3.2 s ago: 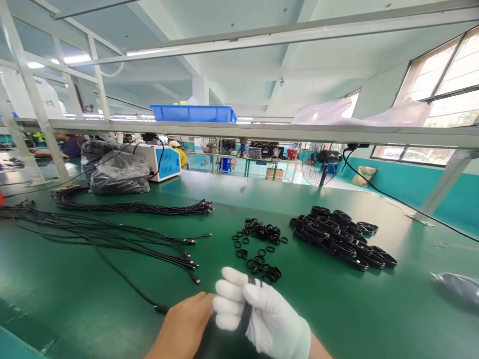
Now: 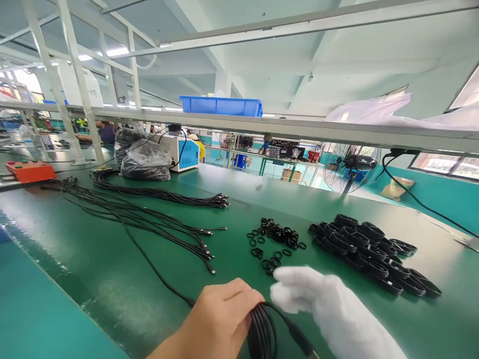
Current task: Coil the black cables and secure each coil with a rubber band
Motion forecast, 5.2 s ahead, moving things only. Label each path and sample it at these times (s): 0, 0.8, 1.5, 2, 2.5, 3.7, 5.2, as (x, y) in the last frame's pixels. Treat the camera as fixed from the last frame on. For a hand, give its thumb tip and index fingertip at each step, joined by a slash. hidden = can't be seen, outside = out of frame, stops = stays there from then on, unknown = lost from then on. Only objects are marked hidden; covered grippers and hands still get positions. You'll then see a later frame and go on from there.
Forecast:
black cable: (261, 329) (260, 311) (252, 316) (253, 316) (246, 329) (259, 294) (272, 297)
black rubber band: hidden hidden hidden hidden (245, 258) (244, 305) (254, 298)
left hand: (249, 306)/(270, 315) (252, 299)/(256, 294) (234, 300)/(246, 306) (254, 265)/(259, 267) (238, 258)/(247, 263) (235, 306)/(236, 313) (245, 296)/(252, 299)
right hand: (298, 310)/(265, 286) (245, 337)/(231, 323) (238, 355)/(230, 340) outside/(231, 333) outside/(229, 342) (254, 304)/(251, 290) (274, 334)/(259, 291)

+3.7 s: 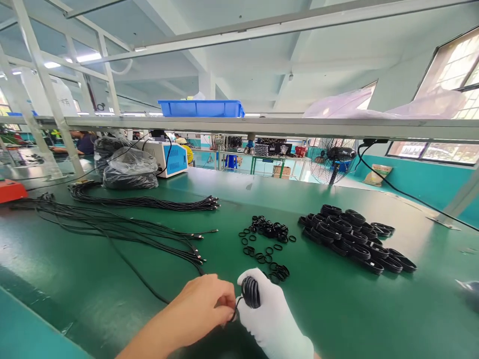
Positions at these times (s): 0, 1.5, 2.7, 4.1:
black cable: (251, 293) (260, 295) (241, 292) (243, 295)
black rubber band: (236, 307) (243, 299) (241, 293) (242, 290)
left hand: (227, 309)/(228, 316) (235, 298)/(242, 299) (242, 285)/(238, 292) (231, 273)/(240, 268)
right hand: (246, 304)/(242, 290) (261, 332)/(248, 290) (234, 311)/(231, 281) (248, 277)/(229, 290)

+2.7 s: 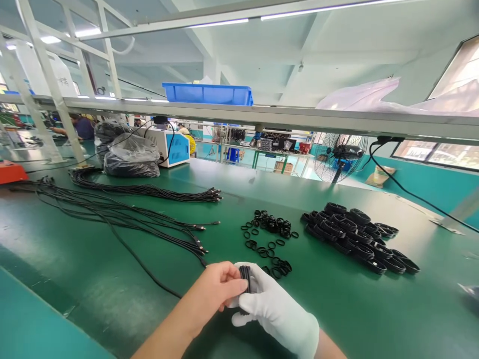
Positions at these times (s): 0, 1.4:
left hand: (246, 277)/(241, 284) (235, 265)/(243, 260)
right hand: (238, 304)/(234, 272) (252, 270)/(232, 282)

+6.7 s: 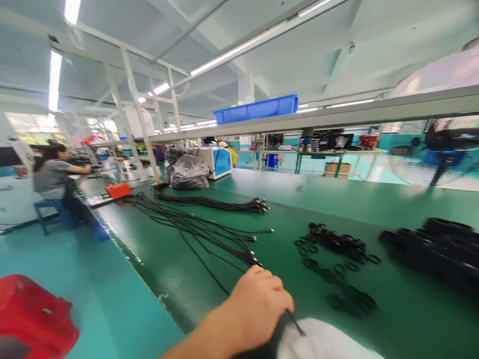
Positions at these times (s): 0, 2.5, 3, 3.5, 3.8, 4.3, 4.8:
black cable: (293, 322) (354, 316) (333, 342) (329, 315) (336, 339) (325, 336) (326, 350)
left hand: (281, 316)/(293, 319) outside (310, 300)/(310, 312) (300, 333)/(302, 349) (304, 304)/(308, 317) (297, 331)/(299, 340) unknown
right hand: (279, 320)/(271, 335) (339, 281)/(334, 289) outside/(293, 331) (331, 307)/(306, 294) (352, 358)/(306, 328) (318, 325)/(291, 310) (333, 333)/(302, 316)

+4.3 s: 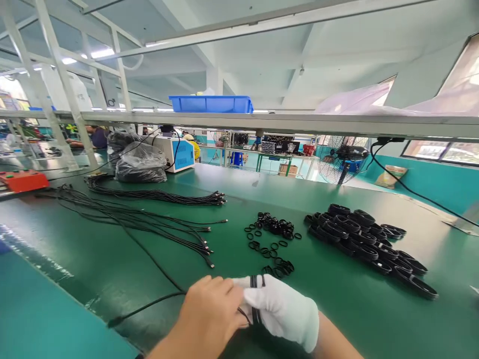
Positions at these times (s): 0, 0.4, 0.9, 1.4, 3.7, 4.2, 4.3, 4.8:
black cable: (255, 302) (249, 311) (252, 290) (242, 326) (271, 324) (251, 321) (249, 319) (253, 312)
right hand: (248, 293)/(232, 288) (255, 296)/(237, 289) (241, 279)/(234, 272) (229, 313)/(217, 324) unknown

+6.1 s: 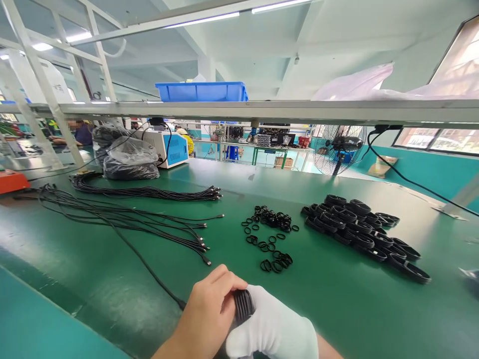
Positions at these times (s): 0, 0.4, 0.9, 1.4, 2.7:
black cable: (242, 307) (246, 302) (251, 295) (247, 304) (256, 282)
left hand: (225, 293)/(247, 292) (233, 287)/(246, 285) (252, 324)/(255, 328) (233, 290)/(244, 281) (243, 251)/(239, 257)
right hand: (225, 355)/(229, 325) (232, 328)/(228, 328) (238, 304)/(238, 302) (234, 335)/(226, 321) (240, 292)/(240, 276)

